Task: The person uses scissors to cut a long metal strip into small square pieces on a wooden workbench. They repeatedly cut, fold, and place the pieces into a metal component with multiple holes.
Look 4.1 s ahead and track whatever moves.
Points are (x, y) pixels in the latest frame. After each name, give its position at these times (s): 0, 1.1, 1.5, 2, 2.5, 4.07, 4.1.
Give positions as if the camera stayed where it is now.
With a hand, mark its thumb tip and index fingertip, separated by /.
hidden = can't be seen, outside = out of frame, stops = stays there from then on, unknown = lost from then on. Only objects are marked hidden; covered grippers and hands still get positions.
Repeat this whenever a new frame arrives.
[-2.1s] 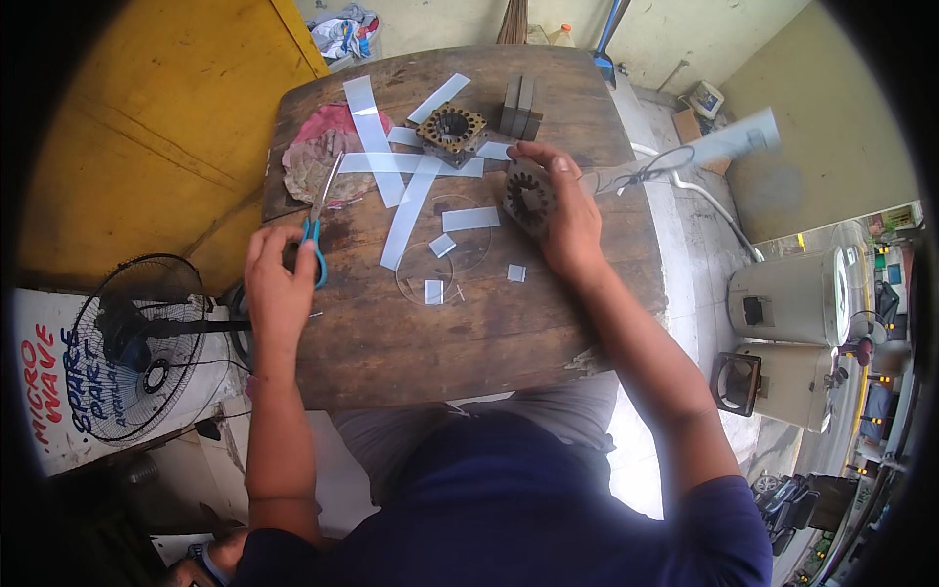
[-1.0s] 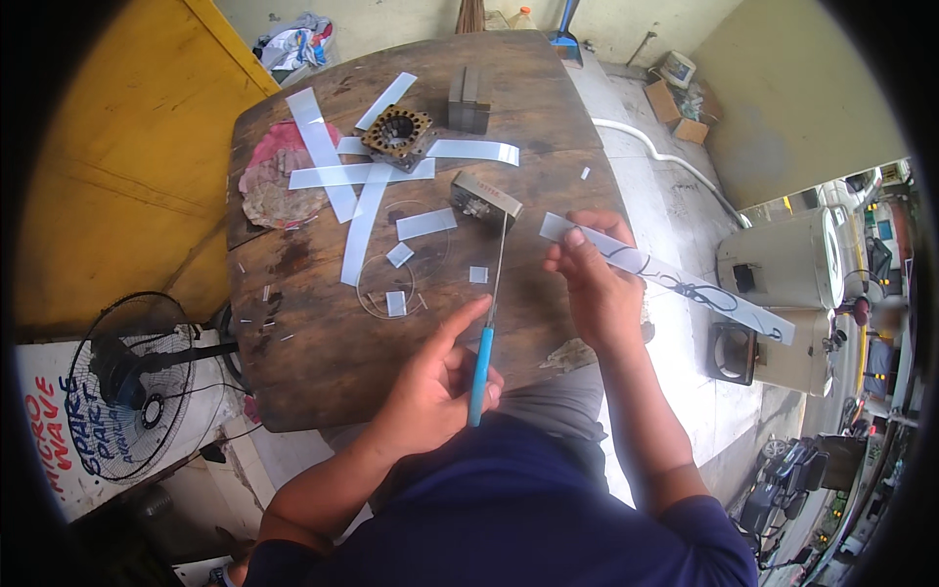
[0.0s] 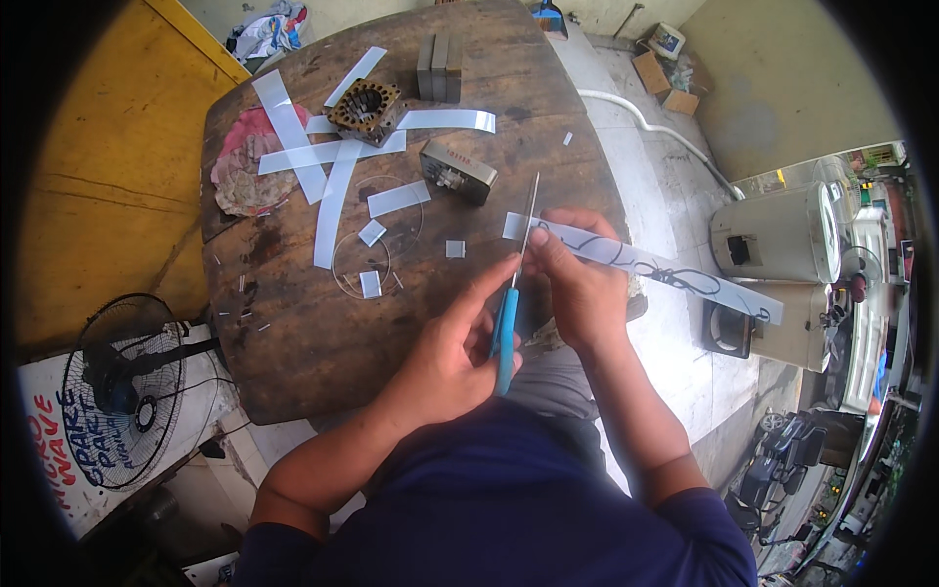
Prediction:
long white strip with black scribbles: (646, 266) (645, 259) (638, 268) (634, 265) (644, 261) (623, 263) (620, 261)

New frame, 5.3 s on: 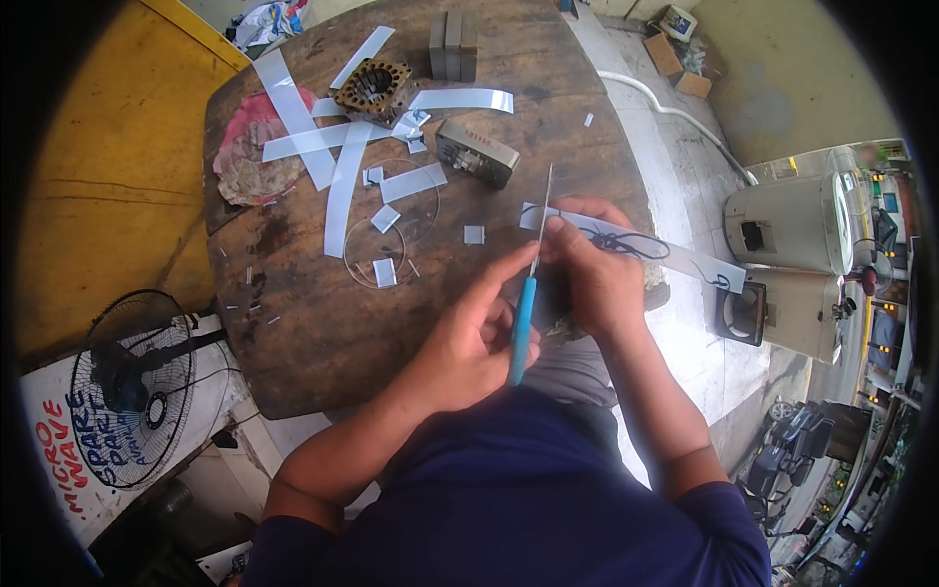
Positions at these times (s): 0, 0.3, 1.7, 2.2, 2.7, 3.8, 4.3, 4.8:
long white strip with black scribbles: (637, 244) (642, 243) (618, 234) (615, 233) (607, 232) (613, 226) (598, 229) (601, 230)

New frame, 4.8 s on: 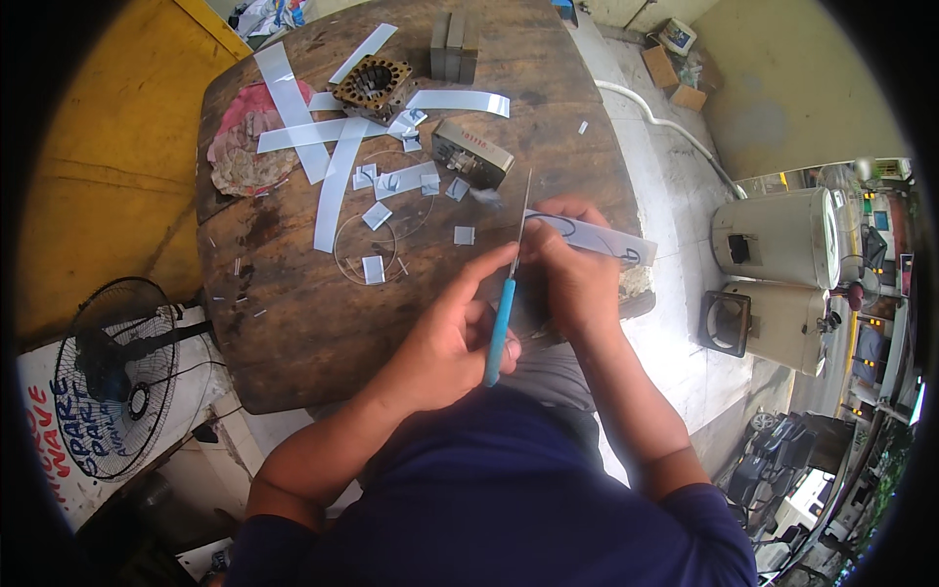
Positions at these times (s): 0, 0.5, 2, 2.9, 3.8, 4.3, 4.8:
long white strip with black scribbles: (590, 236) (575, 230) (565, 228) (569, 225) (550, 224) (555, 226) (542, 217)

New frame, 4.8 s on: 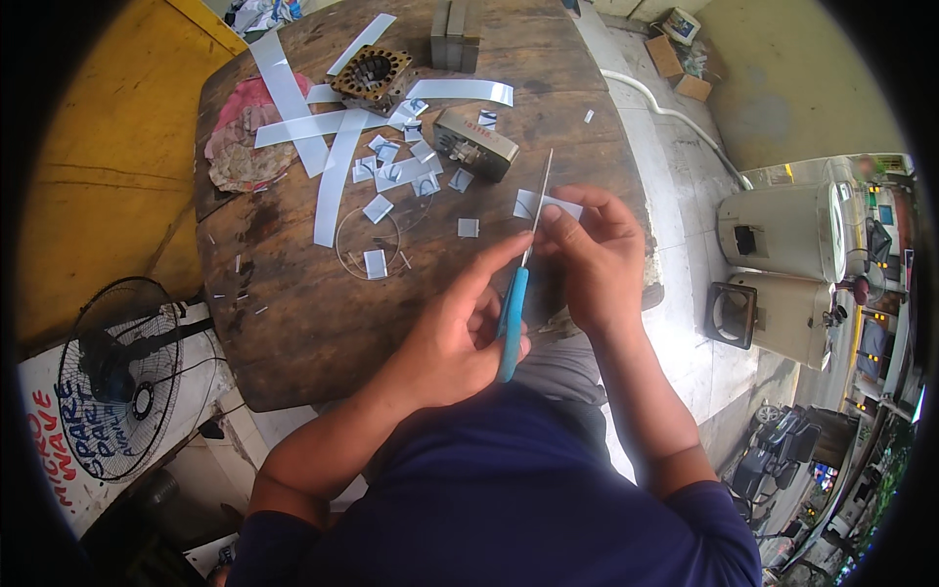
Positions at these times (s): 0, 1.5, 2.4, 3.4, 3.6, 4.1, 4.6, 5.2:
blue-handled scissors: (522, 266) (515, 269) (253, 275) stops
gray slotted metal stator core: (475, 144) (475, 144) (475, 144) (472, 144) (520, 132) (558, 139) (519, 166) (514, 237)
small white square piece: hidden hidden hidden hidden hidden (365, 170) (402, 141) (466, 199)
left hand: (522, 346)/(519, 237) (526, 344)/(511, 244) (64, 316)/(48, 335) (83, 361)/(72, 363) (67, 329)/(60, 330) (355, 178)/(354, 158) (401, 152)/(397, 135) (467, 216)/(459, 189)
right hand: (547, 211)/(550, 193) (534, 212)/(536, 198) (516, 176)/(556, 121) (477, 159)/(500, 130) (521, 136)/(530, 127) (585, 117)/(563, 93) (535, 135)/(509, 104) (490, 203)/(488, 182)

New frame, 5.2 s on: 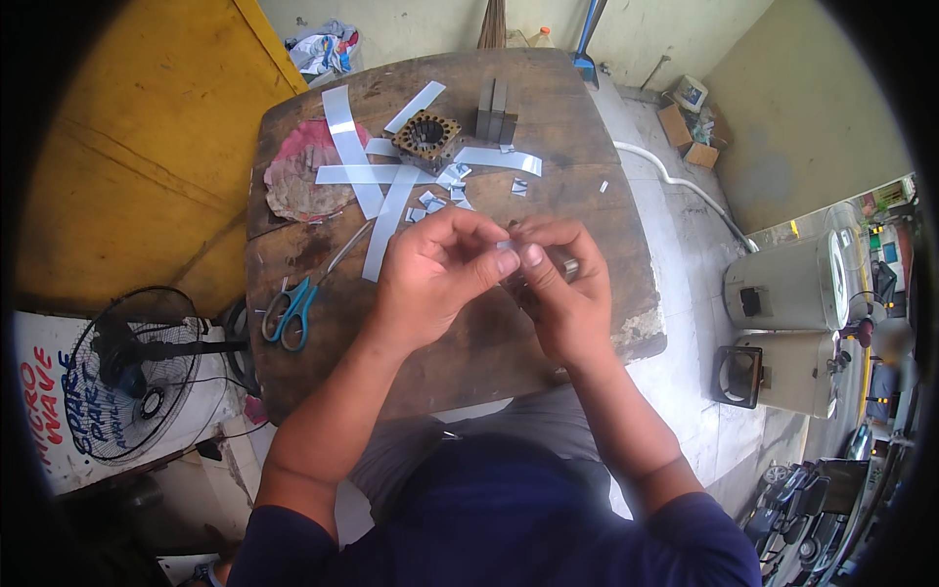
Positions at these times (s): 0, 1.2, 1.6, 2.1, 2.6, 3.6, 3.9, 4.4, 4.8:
gray slotted metal stator core: (546, 273) (585, 288) (575, 222) (553, 200) (570, 202) (492, 212) (499, 195) (504, 196) (498, 200)
small white square piece: (505, 248) (524, 300) (549, 227) (532, 207) hidden hidden hidden hidden hidden
small white square piece: hidden hidden hidden hidden (520, 301) (456, 211) (454, 203) (487, 235) (493, 228)
left hand: (505, 261)/(500, 239) (522, 306)/(499, 258) (424, 243)/(417, 233) (430, 299)/(431, 279) (505, 294)/(510, 284) (432, 206)/(428, 189) (456, 218)/(450, 187) (478, 237)/(476, 227) (486, 233)/(477, 221)
right hand: (524, 252)/(523, 236) (641, 294)/(593, 216) (621, 190)/(585, 158) (584, 166)/(560, 150) (590, 177)/(574, 157) (456, 228)/(450, 205) (463, 214)/(471, 202) (600, 165)/(517, 133) (548, 208)/(515, 139)

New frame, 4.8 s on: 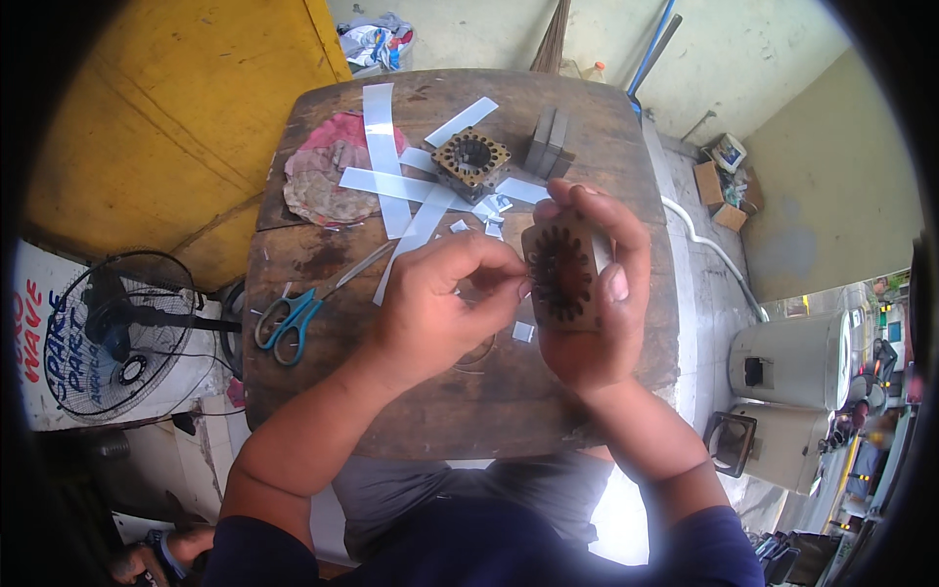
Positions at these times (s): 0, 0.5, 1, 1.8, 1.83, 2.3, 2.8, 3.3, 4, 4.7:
gray slotted metal stator core: (565, 273) (571, 280) (581, 261) (570, 244) (573, 242) (579, 234) (534, 212) (565, 230) (535, 263) (578, 243)
left hand: (523, 285)/(516, 270) (527, 310)/(507, 290) (541, 280)/(505, 216) (502, 415)/(494, 416) (502, 418)/(494, 418) (509, 423)/(501, 419) (473, 386)/(474, 366) (516, 318)/(508, 306) (479, 267)/(474, 238) (484, 287)/(490, 269)
right hand: (608, 282)/(580, 188) (624, 320)/(602, 215) (654, 246)/(615, 177) (629, 223)/(586, 190) (632, 222)/(589, 190) (638, 193)/(561, 163) (577, 167)/(548, 160) (609, 172)/(577, 178) (490, 276)/(496, 251) (566, 199)/(560, 190)

